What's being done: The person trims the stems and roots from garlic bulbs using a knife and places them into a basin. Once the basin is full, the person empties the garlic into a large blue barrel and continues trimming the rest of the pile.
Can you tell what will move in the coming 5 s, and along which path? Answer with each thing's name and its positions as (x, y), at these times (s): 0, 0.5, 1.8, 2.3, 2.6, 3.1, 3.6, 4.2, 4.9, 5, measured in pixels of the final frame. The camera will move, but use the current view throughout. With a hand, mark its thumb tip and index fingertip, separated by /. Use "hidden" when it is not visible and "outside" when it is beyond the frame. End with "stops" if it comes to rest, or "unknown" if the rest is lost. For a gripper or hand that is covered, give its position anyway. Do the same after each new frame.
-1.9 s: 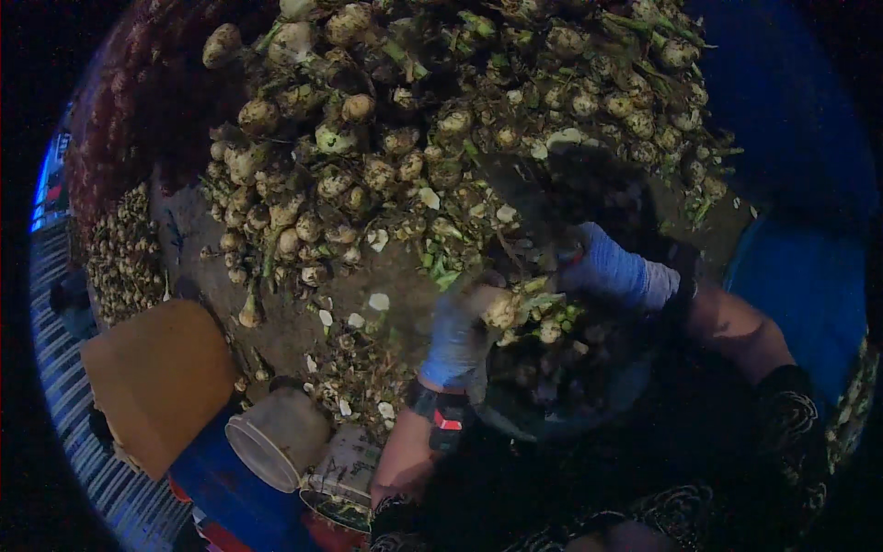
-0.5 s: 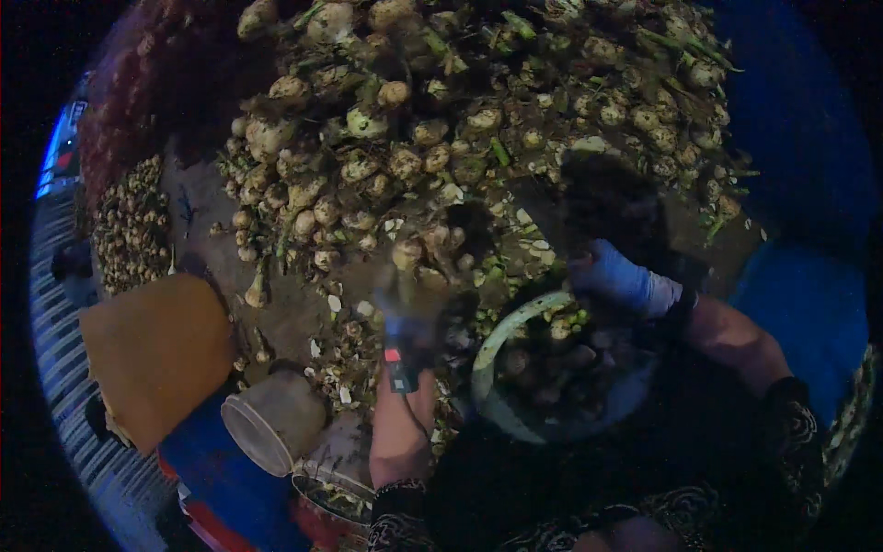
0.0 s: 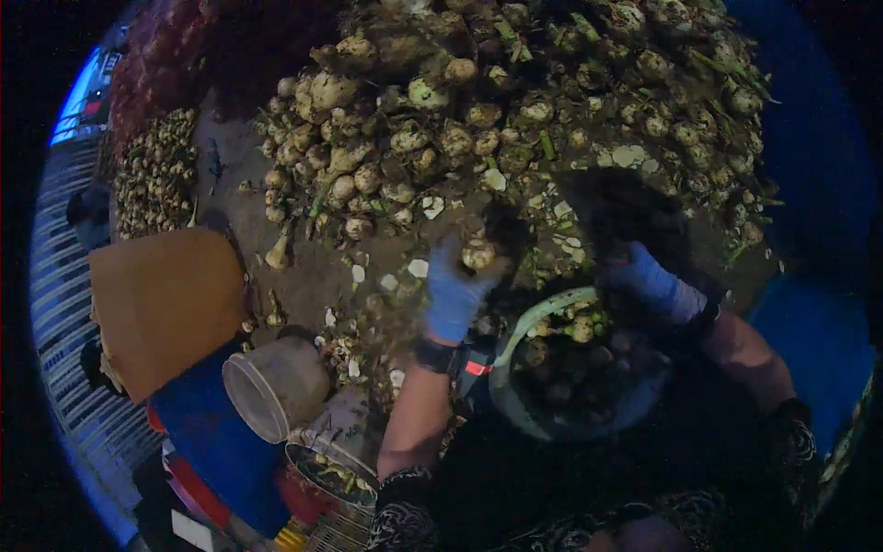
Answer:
knife with dark blade: hidden hidden hidden hidden hidden hidden (594, 233) (533, 302) (530, 303) (543, 287)
small dirty garlic bulb: (477, 254) (300, 451) hidden hidden hidden hidden hidden hidden hidden hidden
small dirty garlic bulb: hidden hidden (436, 228) (395, 290) (367, 333) hidden hidden hidden hidden hidden
large garlic bulb with stem: hidden hidden (383, 170) (383, 170) (383, 170) (383, 170) (420, 170) (542, 249) (552, 285) (562, 328)
garlic bulb with green stem: hidden hidden (502, 250) (515, 227) stops
left hand: (488, 255)/(465, 219) (316, 438)/(296, 427) (509, 265)/(487, 233) (456, 241)/(441, 222) (382, 333)/(368, 320) (357, 348)/(321, 323) (443, 225)/(420, 187) (483, 236)/(530, 237) (540, 317)/(554, 297) (511, 299)/(542, 308)
right hand: (600, 273)/(604, 271) (600, 275)/(600, 261) (600, 271)/(600, 265) (598, 283)/(602, 272) (610, 283)/(612, 273) (602, 275)/(601, 271) (604, 280)/(605, 275) (586, 306)/(587, 281) (588, 301)/(588, 283) (614, 271)/(614, 256)

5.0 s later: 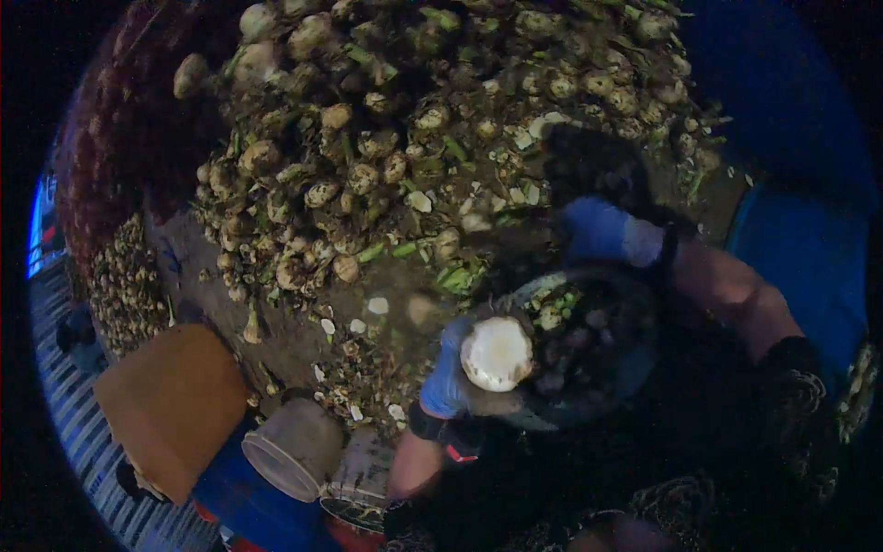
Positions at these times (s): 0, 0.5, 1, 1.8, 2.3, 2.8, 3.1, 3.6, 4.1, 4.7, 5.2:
knife with dark blade: (487, 298) (523, 190) (509, 226) (507, 228) (485, 318) (528, 223) (512, 192) (515, 183) (540, 249) (539, 217) (492, 313)
large garlic bulb with stem: (497, 353) (489, 318) (494, 328) hidden hidden hidden hidden hidden hidden hidden hidden
garlic bulb with green stem: (447, 244) (447, 244) (447, 244) (441, 240) (474, 275) (506, 330) (430, 250) (511, 334) (536, 387) hidden hidden
dirty garlic bulb: hidden hidden hidden hidden hidden hidden hidden hidden hidden (467, 230) (491, 275)
left hand: (455, 324)/(493, 319) (417, 305)/(458, 280) (492, 300)/(493, 287) (454, 240)/(435, 216) (485, 298)/(483, 266) (478, 308)/(507, 287) (401, 259)/(445, 226) (513, 298)/(518, 274) (544, 336)/(548, 310) (476, 240)/(463, 211) (463, 273)/(494, 259)
right hand: (560, 254)/(557, 237) (538, 266)/(533, 248) (545, 274)/(535, 255) (556, 261)/(562, 245) (542, 298)/(544, 273) (569, 250)/(574, 230) (537, 278)/(534, 256) (558, 248)/(549, 226) (572, 275)/(574, 268) (572, 243)/(574, 237) (556, 291)/(561, 276)

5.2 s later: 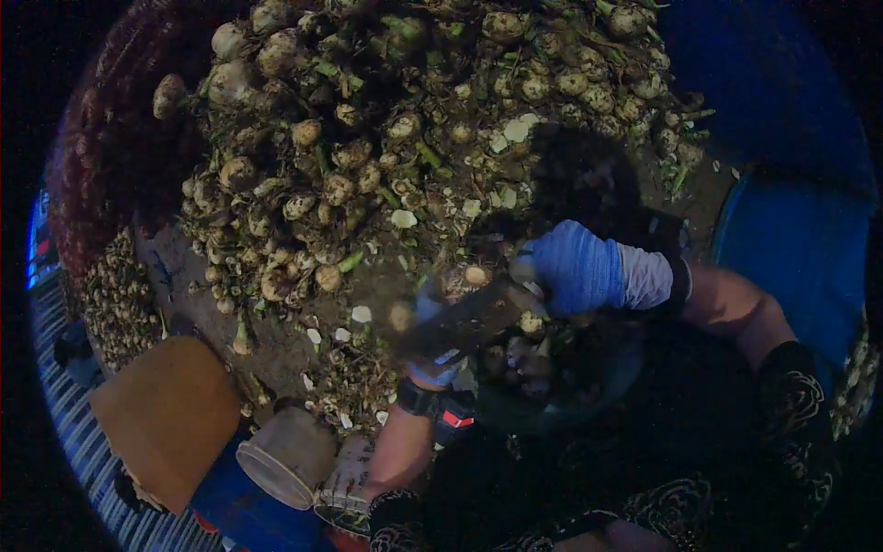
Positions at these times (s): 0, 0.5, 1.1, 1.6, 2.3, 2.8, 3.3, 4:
knife with dark blade: (466, 320) (517, 220) (483, 180) (500, 227) (463, 296) (452, 344) (500, 223) (460, 209)
dirty garlic bulb: (468, 282) (481, 298) (452, 297) (530, 376) hidden hidden hidden hidden
round garlic bulb: hidden hidden hidden hidden (395, 282) (447, 297) (450, 353) (482, 353)
left hand: (436, 282)/(469, 265) (467, 306)/(485, 286) (469, 299)/(451, 272) (421, 326)/(427, 302) (390, 281)/(395, 262) (464, 315)/(458, 292) (414, 355)/(461, 309) (476, 314)/(481, 294)
right hand: (531, 296)/(535, 281) (549, 236)/(558, 223) (510, 271)/(513, 252) (529, 287)/(529, 273) (522, 302)/(521, 279) (508, 307)/(509, 283) (540, 231)/(551, 221) (509, 265)/(516, 246)

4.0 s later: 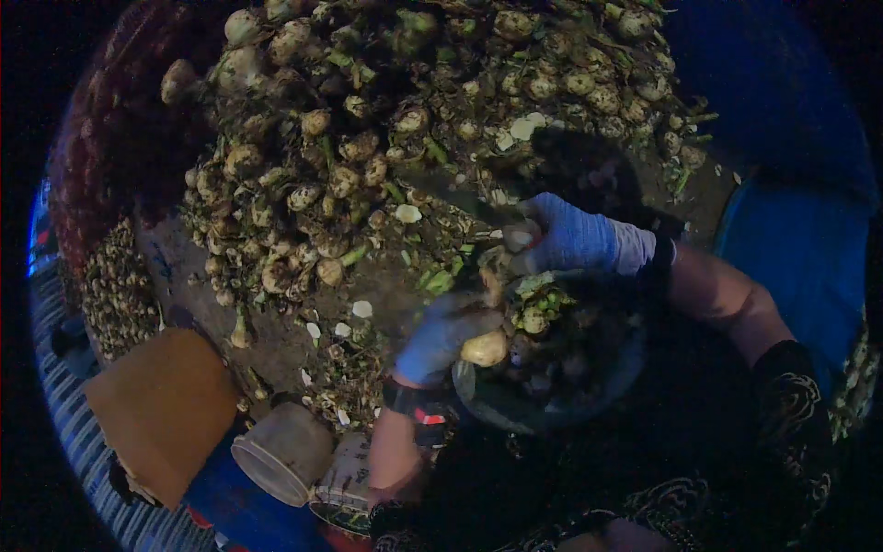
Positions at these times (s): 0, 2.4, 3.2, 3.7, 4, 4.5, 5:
knife with dark blade: (466, 204) (492, 195) (452, 248) (477, 268) (473, 201) (485, 218) (493, 233)
tan garlic bulb with green stem: (330, 272) (402, 296) (406, 307) (449, 307) (434, 309) (481, 327) hidden
left hand: (479, 309)/(485, 290) (350, 307)/(414, 266) (385, 306)/(389, 275) (448, 305)/(442, 274) (393, 281)/(423, 265) (483, 296)/(482, 280) (391, 260)/(398, 246)
right hand: (514, 260)/(521, 242) (533, 224)/(528, 207) (498, 296)/(506, 287) (511, 287)/(519, 271) (501, 274)/(510, 265) (515, 269)/(512, 249) (544, 270)/(541, 257)

